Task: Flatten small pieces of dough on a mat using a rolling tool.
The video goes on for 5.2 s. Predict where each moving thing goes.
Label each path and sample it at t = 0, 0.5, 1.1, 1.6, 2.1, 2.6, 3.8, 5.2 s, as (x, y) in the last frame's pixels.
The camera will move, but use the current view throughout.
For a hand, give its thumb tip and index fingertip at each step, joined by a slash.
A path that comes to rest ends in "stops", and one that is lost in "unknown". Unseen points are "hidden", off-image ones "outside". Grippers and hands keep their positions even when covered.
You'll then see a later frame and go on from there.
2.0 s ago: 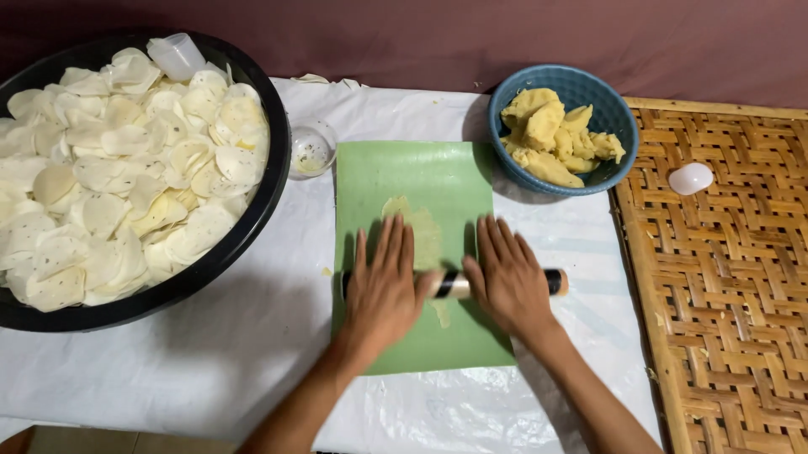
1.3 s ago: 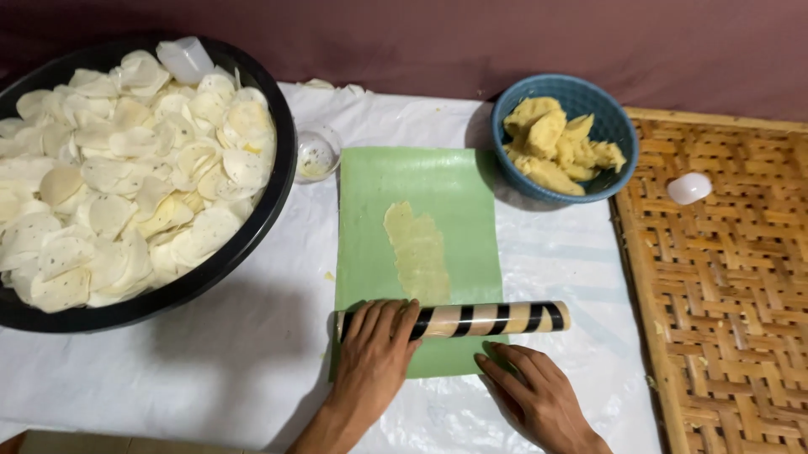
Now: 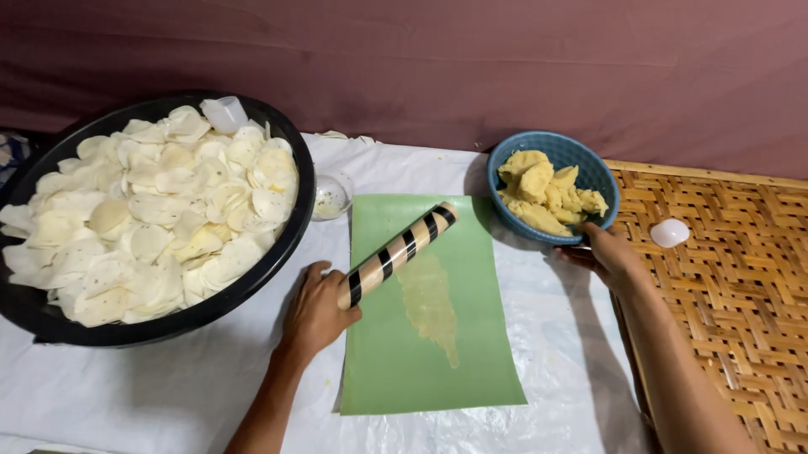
black-striped rolling pin: (381, 265) (444, 315) (471, 338) (466, 340) (398, 331) (386, 326) (394, 315) (421, 326)
green mat: (425, 299) (486, 314) (522, 337) (528, 331) (531, 320) (541, 280) stops
blue bowl of dough: (553, 187) (583, 191) (430, 157) (398, 169) stops
small dough piece: hidden hidden hidden hidden hidden (437, 182) (439, 184) (463, 341)
left hand: (357, 313)/(342, 287) (397, 357)/(396, 338) (419, 368)/(421, 341) (412, 370)/(414, 342) (358, 374)/(354, 350) (357, 370)/(344, 347) (363, 363)/(348, 344) (418, 387)/(398, 379)
right hand: (577, 226)/(581, 225) (628, 235)/(622, 229) (476, 192)/(469, 192) (447, 199)/(437, 208) (530, 222)/(538, 217) (441, 192)/(450, 178) (450, 189)/(448, 197) (450, 397)/(461, 344)

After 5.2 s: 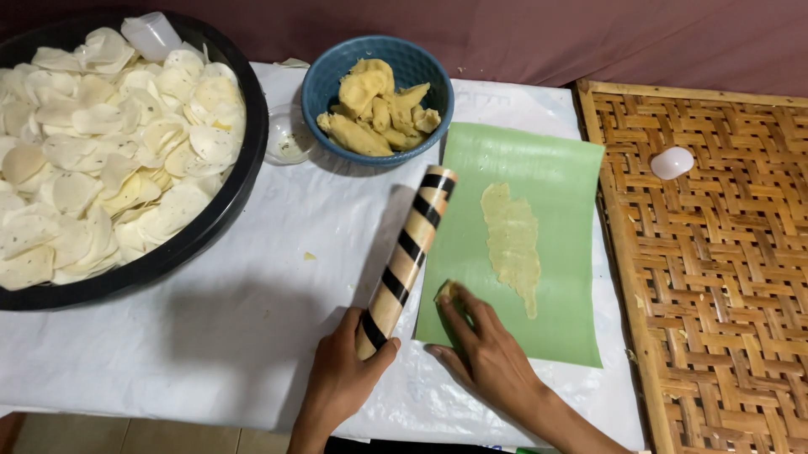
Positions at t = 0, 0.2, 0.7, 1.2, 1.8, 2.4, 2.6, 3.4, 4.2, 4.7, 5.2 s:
black-striped rolling pin: (399, 277) (416, 282) (419, 276) (423, 265) (469, 283) (469, 284) (467, 280) (464, 288) (469, 294) (470, 301) (467, 332)
small dough piece: (444, 293) (450, 292) (447, 286) (450, 280) hidden hidden hidden hidden hidden hidden (451, 310)
left hand: (396, 341)/(375, 332) (398, 342)/(376, 330) (429, 333)/(403, 334) (428, 321)/(403, 313) (438, 302)/(449, 264) (455, 289)/(448, 250) (445, 294)/(445, 254) (441, 307)/(421, 262) (445, 302)/(433, 254) (443, 270)/(429, 230) (451, 356)/(435, 301)
right hand: (429, 350)/(442, 295) (436, 320)/(448, 304) (447, 325)/(446, 291) (465, 299)/(449, 281) (494, 265)/(504, 264) (499, 262)/(496, 228) (489, 274)/(486, 236) (492, 265)/(492, 247) (488, 282)/(501, 235) (497, 273)/(511, 224) (503, 351)/(515, 297)

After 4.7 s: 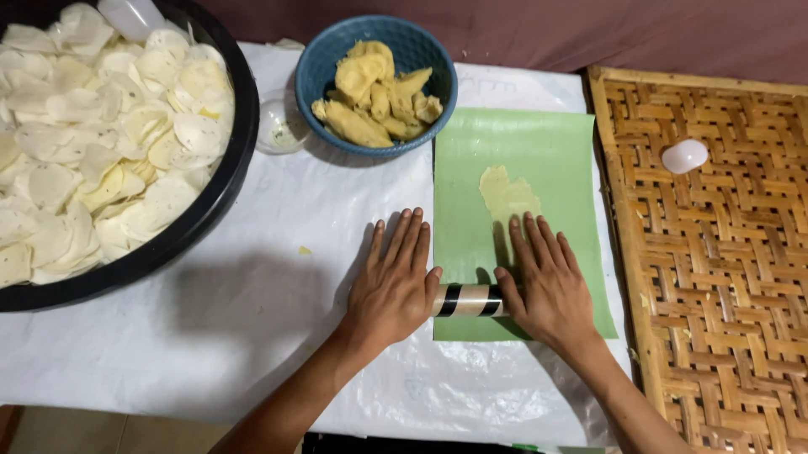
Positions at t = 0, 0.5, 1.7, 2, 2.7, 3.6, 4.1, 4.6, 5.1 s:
black-striped rolling pin: (467, 300) (464, 333) (464, 274) (464, 280) (466, 316) (470, 276) (476, 302) (479, 327) (477, 363)
left hand: (440, 270)/(426, 228) (447, 356)/(432, 301) (438, 234)/(414, 216) (423, 299)/(421, 273) (437, 343)/(429, 304) (443, 243)/(421, 202) (452, 291)/(428, 239) (450, 326)/(431, 276) (440, 414)/(440, 367)
right hand: (495, 272)/(510, 222) (500, 351)/(513, 296) (461, 320)/(453, 309) (457, 349)/(448, 326) (484, 329)/(482, 298) (486, 250)/(492, 218) (503, 281)/(506, 256) (505, 333)/(516, 283) (520, 401)/(518, 372)

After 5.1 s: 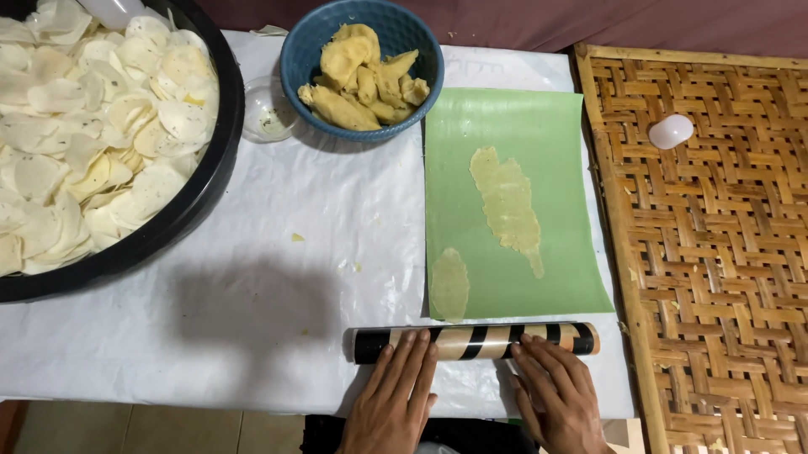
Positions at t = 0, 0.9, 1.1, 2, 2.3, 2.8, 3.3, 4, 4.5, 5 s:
black-striped rolling pin: (473, 342) (466, 300) (468, 267) (469, 373) (442, 365) (438, 370) (440, 371) (445, 368) (444, 367) (436, 317)
green mat: (510, 201) (510, 201) (510, 201) (510, 201) (510, 201) (511, 196) (518, 185) (508, 181) stops
small dough piece: (448, 284) (448, 284) (448, 284) (448, 284) (448, 284) (443, 274) (452, 263) (446, 255) (445, 254) (443, 266)
left hand: (438, 392)/(437, 346) (434, 315)/(422, 272) (433, 240)/(420, 200) (439, 388)/(425, 351) (404, 372)/(404, 341) (408, 375)/(404, 342) (408, 375)/(405, 342) (407, 373)/(406, 338) (408, 372)/(403, 340) (407, 330)/(403, 291)
right hand: (517, 378)/(514, 350) (501, 301)/(498, 263) (492, 235)/(497, 202) (507, 380)/(505, 344) (491, 349)/(475, 326) (455, 316)/(443, 314) (454, 302)/(442, 305) (447, 291)/(434, 284) (442, 296)/(429, 284) (460, 291)/(448, 273)

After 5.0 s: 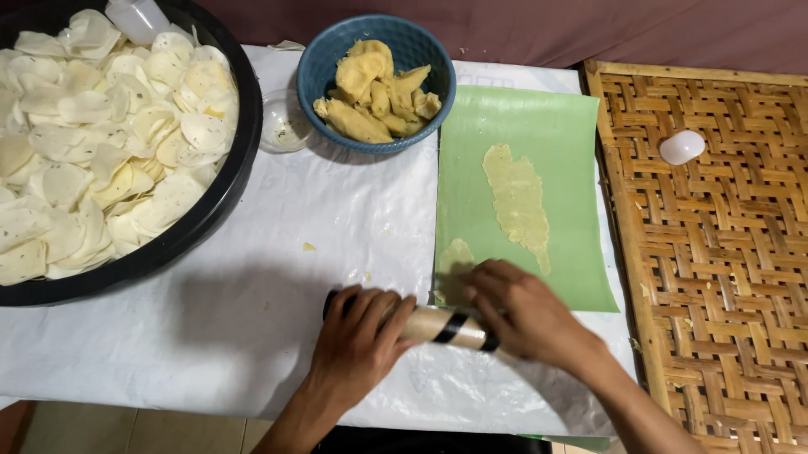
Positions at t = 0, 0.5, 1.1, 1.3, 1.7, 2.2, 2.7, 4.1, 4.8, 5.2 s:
black-striped rolling pin: (444, 327) (463, 289) (463, 326) (457, 337) (425, 346) (397, 351) (398, 346) (393, 355) (393, 355) (387, 357)
small dough lump: hidden hidden hidden hidden (423, 105) (423, 105) (416, 101) (421, 205) (425, 309) (504, 262)
left hand: (415, 339)/(412, 300) (444, 272)/(429, 237) (433, 379)/(432, 327) (430, 366)/(425, 335) (387, 358)/(392, 327) (367, 363)/(364, 331) (367, 342)/(363, 332) (420, 221)/(423, 190) (404, 137)/(362, 85) (390, 376)/(390, 337)
right hand: (468, 301)/(457, 283) (489, 281)/(491, 250) (497, 379)/(496, 338) (501, 378)/(491, 353) (516, 319)/(498, 286) (434, 142)/(438, 115) (411, 95)/(416, 70) (415, 201)/(408, 193) (418, 315)/(418, 296) (496, 269)/(497, 259)

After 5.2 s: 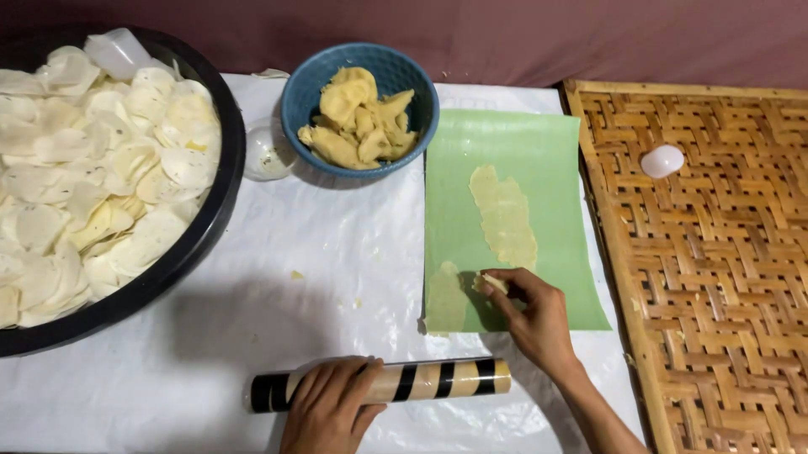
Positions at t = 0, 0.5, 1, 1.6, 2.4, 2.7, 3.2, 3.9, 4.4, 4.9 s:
black-striped rolling pin: (379, 383) (374, 379) (441, 311) (462, 307) (455, 272) (460, 277) (468, 290) (472, 315) (463, 282) (459, 276)
small dough lump: (490, 284) (469, 300) hidden hidden (492, 297) stops
left hand: (383, 402)/(381, 362) (378, 400)/(376, 358) (440, 338)/(439, 291) (464, 321)/(465, 284) (460, 276)/(456, 227) (448, 297)/(455, 263) (457, 254)/(440, 216) (452, 358)/(446, 307) (455, 271)/(436, 234) (461, 257)/(440, 227)
right hand: (484, 288)/(485, 277) (477, 313)/(467, 298) (551, 259)/(527, 256) (523, 291)/(514, 256) (514, 228)/(530, 195) (516, 254)/(530, 222) (500, 261)/(512, 215) (521, 340)/(523, 299) (501, 266)/(506, 233) (515, 280)/(529, 249)

